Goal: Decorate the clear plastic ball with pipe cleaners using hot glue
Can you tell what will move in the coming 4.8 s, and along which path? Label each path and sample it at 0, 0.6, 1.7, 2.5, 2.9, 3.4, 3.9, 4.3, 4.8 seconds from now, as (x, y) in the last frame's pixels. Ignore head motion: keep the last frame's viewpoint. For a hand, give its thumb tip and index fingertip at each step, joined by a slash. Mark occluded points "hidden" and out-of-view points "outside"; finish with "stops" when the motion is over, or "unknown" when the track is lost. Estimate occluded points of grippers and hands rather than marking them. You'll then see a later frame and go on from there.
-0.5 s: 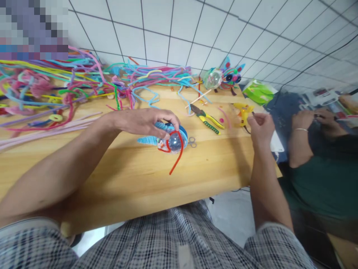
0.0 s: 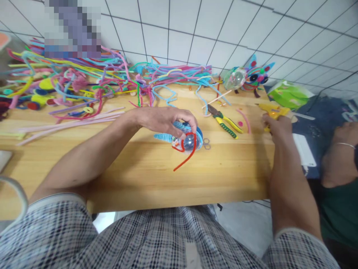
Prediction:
yellow hot glue gun: (275, 111) (234, 137) (227, 135) stops
left hand: (190, 141)/(193, 135) (190, 142)/(191, 135) (192, 143)/(188, 138) stops
right hand: (262, 118)/(266, 117) (228, 146)/(231, 150) (218, 145)/(222, 150) (218, 145)/(222, 151) (218, 145)/(221, 151) (219, 146)/(225, 153) (220, 146)/(225, 153) (220, 146)/(225, 153) (221, 147)/(227, 155)

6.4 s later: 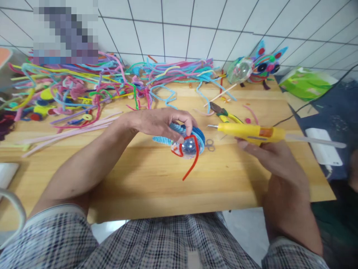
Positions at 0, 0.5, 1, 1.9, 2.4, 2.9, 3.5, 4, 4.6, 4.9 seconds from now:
yellow hot glue gun: (251, 133) (287, 110) (277, 115) stops
left hand: (190, 145)/(185, 139) (189, 144)/(185, 137) (190, 144)/(188, 136) (190, 143)/(189, 136) (188, 141)/(192, 137) stops
right hand: (235, 142)/(237, 140) (270, 115)/(271, 117) unknown

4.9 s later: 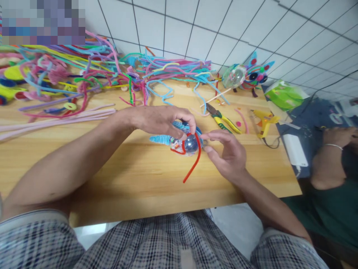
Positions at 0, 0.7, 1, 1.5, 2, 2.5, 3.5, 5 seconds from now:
right hand: (204, 146)/(206, 136) (210, 141)/(217, 127) (206, 140)/(211, 130) (206, 144)/(213, 130) (207, 135)/(212, 130) (213, 133)/(213, 126) (215, 133)/(214, 126) (210, 135)/(213, 124)

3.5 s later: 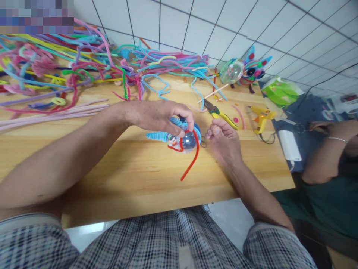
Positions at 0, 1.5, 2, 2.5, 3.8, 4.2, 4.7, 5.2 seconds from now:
right hand: (212, 128)/(211, 122) (208, 131)/(211, 119) (202, 139)/(205, 125) (197, 141)/(201, 126) (194, 142)/(196, 124) (194, 143)/(200, 122) stops

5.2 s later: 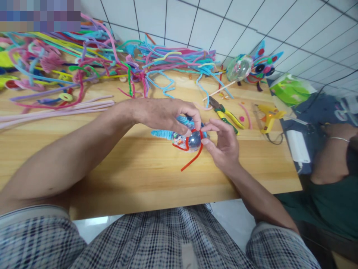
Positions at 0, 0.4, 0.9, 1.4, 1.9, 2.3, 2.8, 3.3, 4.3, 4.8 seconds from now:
right hand: (199, 140)/(209, 120) (199, 140)/(208, 120) (203, 140)/(212, 116) (203, 139)/(210, 119) (201, 138)/(209, 120) (200, 139)/(211, 119) (207, 138)/(213, 117) (207, 137)/(214, 121) (212, 132)/(220, 125) (214, 131)/(219, 123)

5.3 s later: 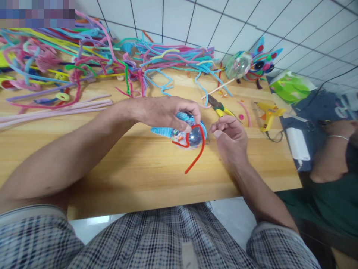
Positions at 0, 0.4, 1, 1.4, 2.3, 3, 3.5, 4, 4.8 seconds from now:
clear plastic ball decorated with blue and red pipe cleaners: (194, 134) (194, 135) (195, 135) (195, 136) (194, 135) (183, 129) stops
left hand: (191, 131)/(197, 126) (192, 132)/(196, 127) (195, 132)/(198, 125) (199, 132)/(193, 125) (193, 129)/(190, 123) (203, 105)/(201, 101) (199, 81)/(195, 91) (196, 86)/(196, 92) (189, 86)/(189, 93)
right hand: (211, 131)/(216, 123) (198, 145)/(196, 127) (198, 143)/(196, 126) (198, 146)/(198, 121) (199, 151)/(195, 122) (262, 99)/(218, 94) (257, 72)/(208, 78) (254, 73)/(204, 82) (248, 84)/(202, 84)

